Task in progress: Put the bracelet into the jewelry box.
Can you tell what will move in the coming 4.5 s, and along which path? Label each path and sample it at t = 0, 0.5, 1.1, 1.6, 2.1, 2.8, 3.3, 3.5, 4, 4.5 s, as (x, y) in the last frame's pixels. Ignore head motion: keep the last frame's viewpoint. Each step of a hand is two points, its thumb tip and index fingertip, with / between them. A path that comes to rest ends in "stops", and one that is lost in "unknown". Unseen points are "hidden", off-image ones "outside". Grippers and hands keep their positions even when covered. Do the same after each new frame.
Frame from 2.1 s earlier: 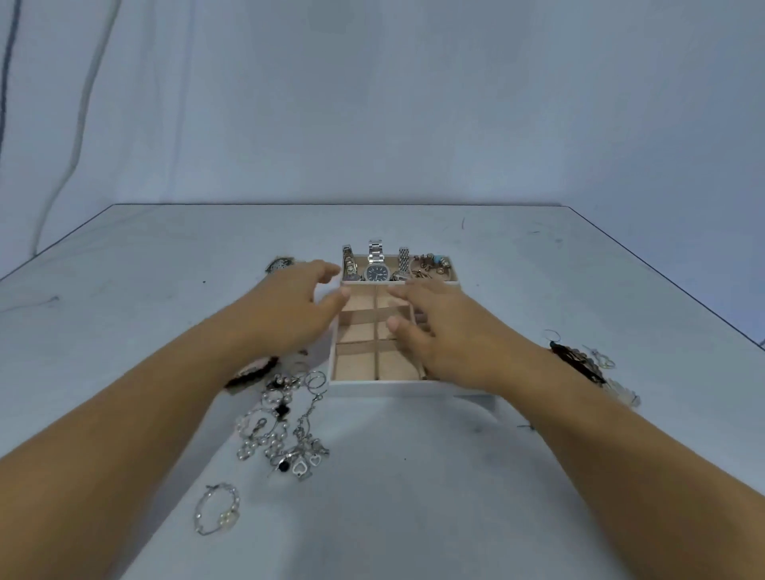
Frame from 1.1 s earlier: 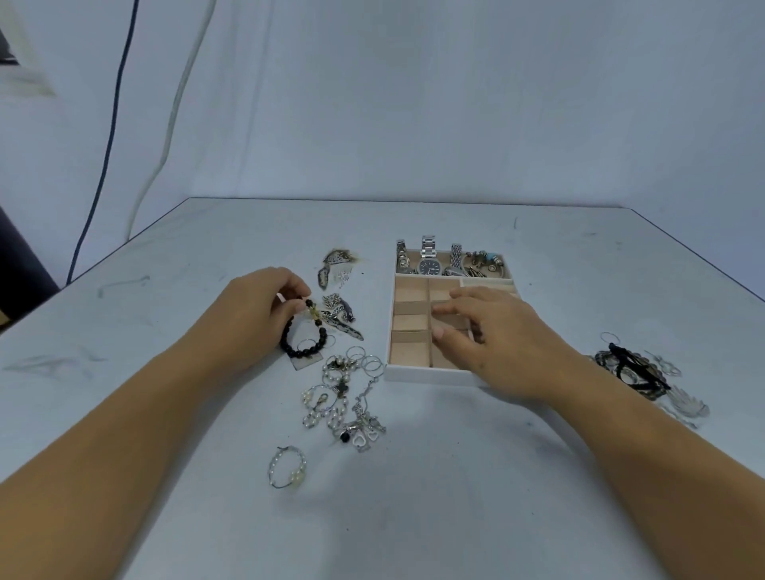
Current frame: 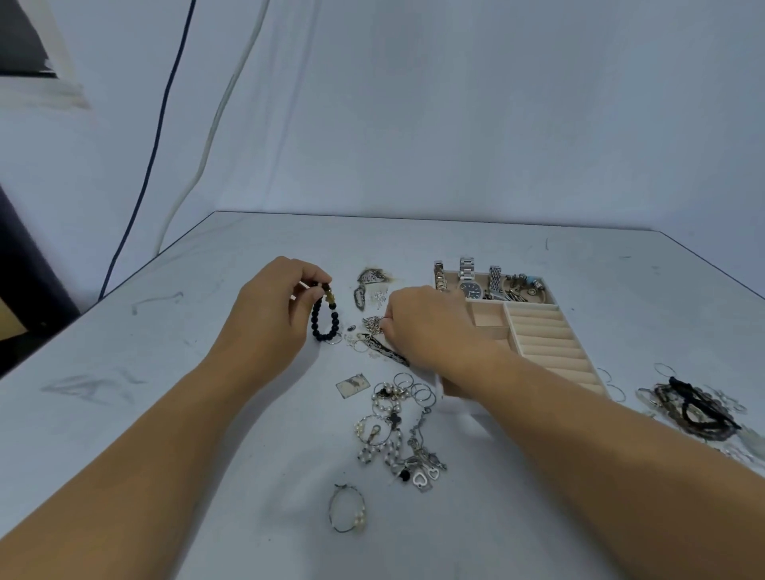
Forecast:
black bead bracelet with gold charm: (325, 313) (341, 305) (429, 287) (465, 269) (470, 290) (459, 316) stops
silver chain bracelet: (374, 324) (423, 270) (543, 255) (546, 282) (550, 278) (537, 273) (531, 274) (528, 256) (506, 279) (485, 316)
left hand: (313, 286)/(328, 281) (326, 278)/(339, 269) (414, 255)/(426, 245) (451, 242)/(467, 233) (457, 262)/(471, 255) (468, 305)/(461, 302) (458, 313)/(449, 296) (462, 337)/(450, 303) stops
right hand: (400, 317)/(401, 331) (427, 230)/(424, 236) (549, 202)/(543, 205) (561, 244)/(547, 234) (562, 238)/(551, 224) (550, 240)/(537, 226) (541, 231)/(529, 219) (541, 216)/(531, 201) (516, 245)/(509, 235) (497, 305)/(489, 308)

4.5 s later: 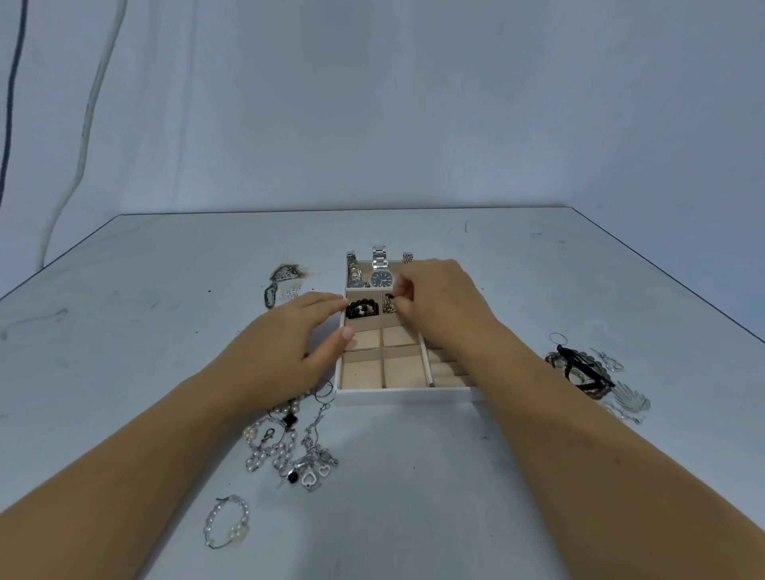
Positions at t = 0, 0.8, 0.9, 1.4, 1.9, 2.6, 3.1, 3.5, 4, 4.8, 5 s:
black cord bracelet: (585, 370) (585, 370) (585, 370) (585, 370) (595, 366) (538, 336) (482, 309) (399, 271) (364, 313) (367, 331) (359, 334)
grey bead bracelet: (576, 377) (576, 377) (576, 377) (576, 377) (576, 377) (585, 373) (567, 327) (479, 268) (439, 276) (434, 280) (427, 284)
left hand: (351, 326)/(355, 294) (374, 326)/(375, 298) (406, 335)/(413, 308) (556, 360)/(568, 340) (571, 356)/(582, 359) (510, 328)/(519, 332) (453, 304)/(469, 306) (374, 271)/(387, 272) (339, 301)/(347, 304) (375, 322)/(370, 329) (347, 310)/(362, 307)
right hand: (401, 292)/(394, 295) (473, 293)/(458, 271) (530, 310)/(512, 285) (630, 370)/(600, 342) (630, 372)/(602, 339) (582, 393)/(589, 393) (569, 287)/(566, 295) (487, 222)/(482, 230) (442, 242)/(438, 248) (441, 245)/(437, 247) (434, 249)/(429, 251)

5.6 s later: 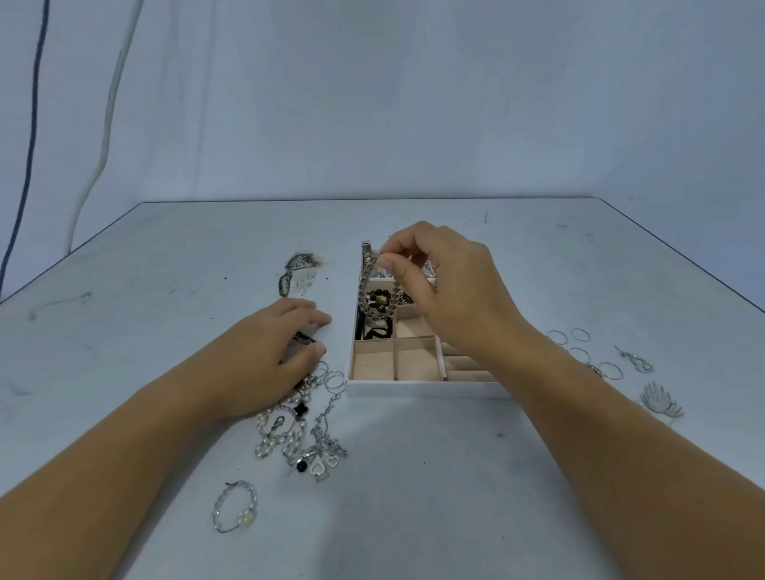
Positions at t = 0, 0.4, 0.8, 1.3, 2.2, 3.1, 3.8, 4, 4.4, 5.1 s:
grey bead bracelet: (379, 287) (366, 309) (370, 323) (369, 326) stops
pearl bracelet with black clover: hidden hidden hidden hidden hidden (299, 370) (248, 301) (260, 319) (268, 322) (277, 321)
left hand: (324, 339)/(338, 310) (324, 340)/(336, 309) (324, 340)/(335, 310) (323, 343)/(334, 311) (309, 332)/(323, 318) (312, 351)/(312, 347) (250, 259)/(250, 262) (254, 266)/(253, 269) (267, 276)/(265, 278) (275, 287)/(275, 287)
right hand: (386, 252)/(385, 255) (372, 295)/(378, 299) (386, 322)/(379, 322) (365, 314)/(379, 317) (378, 311)/(373, 278) (389, 326)/(383, 295) (305, 383)/(300, 367) (294, 403)/(286, 391) (301, 398)/(300, 391) (301, 386)/(305, 382)

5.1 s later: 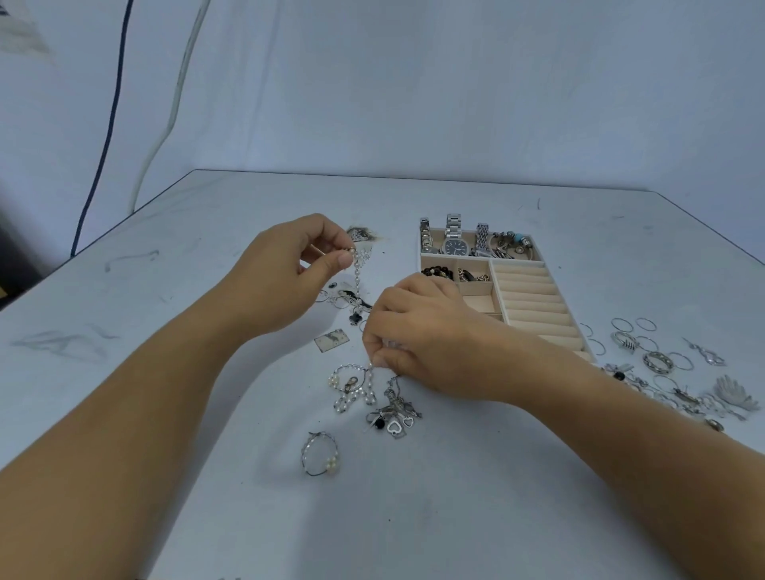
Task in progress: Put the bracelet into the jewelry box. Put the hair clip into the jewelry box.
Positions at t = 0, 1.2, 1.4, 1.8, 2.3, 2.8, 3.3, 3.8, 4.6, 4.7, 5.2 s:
pearl bracelet with black clover: (357, 285) (466, 225) (483, 241) (489, 287) (476, 304) stops
pearl bracelet with black clover: (356, 387) (528, 210) (558, 218) (537, 219) (532, 221) (499, 269) (473, 300) (487, 301) stops
left hand: (354, 252)/(356, 252) (458, 187)/(467, 185) (480, 201)/(487, 199) (494, 265)/(495, 264) (452, 304)/(452, 263) (447, 311)/(452, 264) (448, 312)/(449, 265) (479, 311)/(473, 273) (730, 400)/(712, 364) (729, 377)/(727, 357) (764, 401)/(759, 398)
right hand: (376, 350)/(377, 347) (576, 161)/(576, 166) (577, 161)/(577, 165) (577, 162)/(578, 170) (567, 157)/(567, 164) (510, 221)/(511, 228) (471, 283)/(473, 289) (575, 268)/(560, 262) outside/(758, 366) outside/(757, 368) outside

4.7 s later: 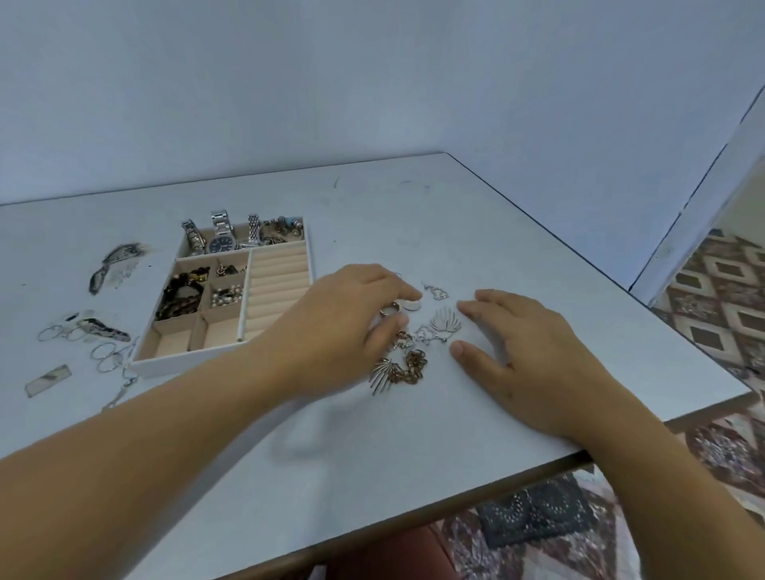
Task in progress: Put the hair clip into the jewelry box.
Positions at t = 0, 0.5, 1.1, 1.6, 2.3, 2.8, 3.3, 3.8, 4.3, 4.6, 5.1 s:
silver fan-shaped earring: (445, 322) (447, 325) (306, 336) (259, 320) (179, 282) (227, 294) (217, 299) stops
silver fan-shaped earring: (382, 377) (382, 377) (382, 371) (334, 316) (233, 257) (249, 259) (215, 276) (219, 293) stops
left hand: (408, 311)/(420, 292) (451, 322)/(454, 319) (299, 335)/(302, 337) (247, 330)/(247, 332) (172, 282)/(176, 284) (221, 294)/(236, 287) (118, 318)/(142, 287) (119, 338)/(148, 307) (112, 323)/(136, 307) (88, 327)/(103, 317) (123, 349)/(122, 349)
right hand: (456, 339)/(457, 294) (460, 343)/(465, 306) (389, 362)/(390, 353) (338, 294)/(343, 305) (233, 239)/(240, 243) (248, 241)/(252, 244) (215, 255)/(221, 263) (221, 272)/(229, 278) (189, 278)/(195, 249) (184, 312)/(196, 276) (184, 314)/(194, 278)

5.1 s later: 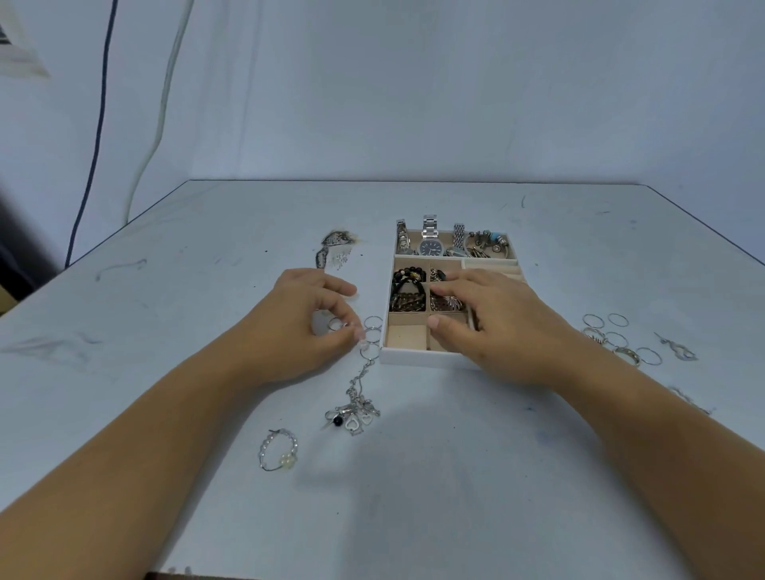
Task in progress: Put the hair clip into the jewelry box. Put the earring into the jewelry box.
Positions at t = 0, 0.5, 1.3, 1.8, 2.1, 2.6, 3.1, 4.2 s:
thin hoop earring with pearl: (368, 348) (315, 330) (267, 326) (335, 320) (427, 295) (438, 284) hidden hidden
beaded hoop earring with pearl: (279, 450) (279, 450) (279, 440) (435, 289) (504, 268) (495, 271) (447, 290) hidden
left hand: (368, 330)/(362, 330) (315, 316)/(316, 318) (261, 312)/(270, 312) (338, 303)/(342, 301) (434, 276)/(439, 281) (430, 262)/(442, 264) (361, 321)/(376, 294) (357, 429)/(354, 395)
right hand: (432, 313)/(425, 277) (429, 304)/(422, 278) (264, 454)/(268, 416) (421, 287)/(429, 271) (495, 256)/(497, 255) (487, 256)/(489, 258) (443, 270)/(446, 274) (391, 323)/(383, 298)

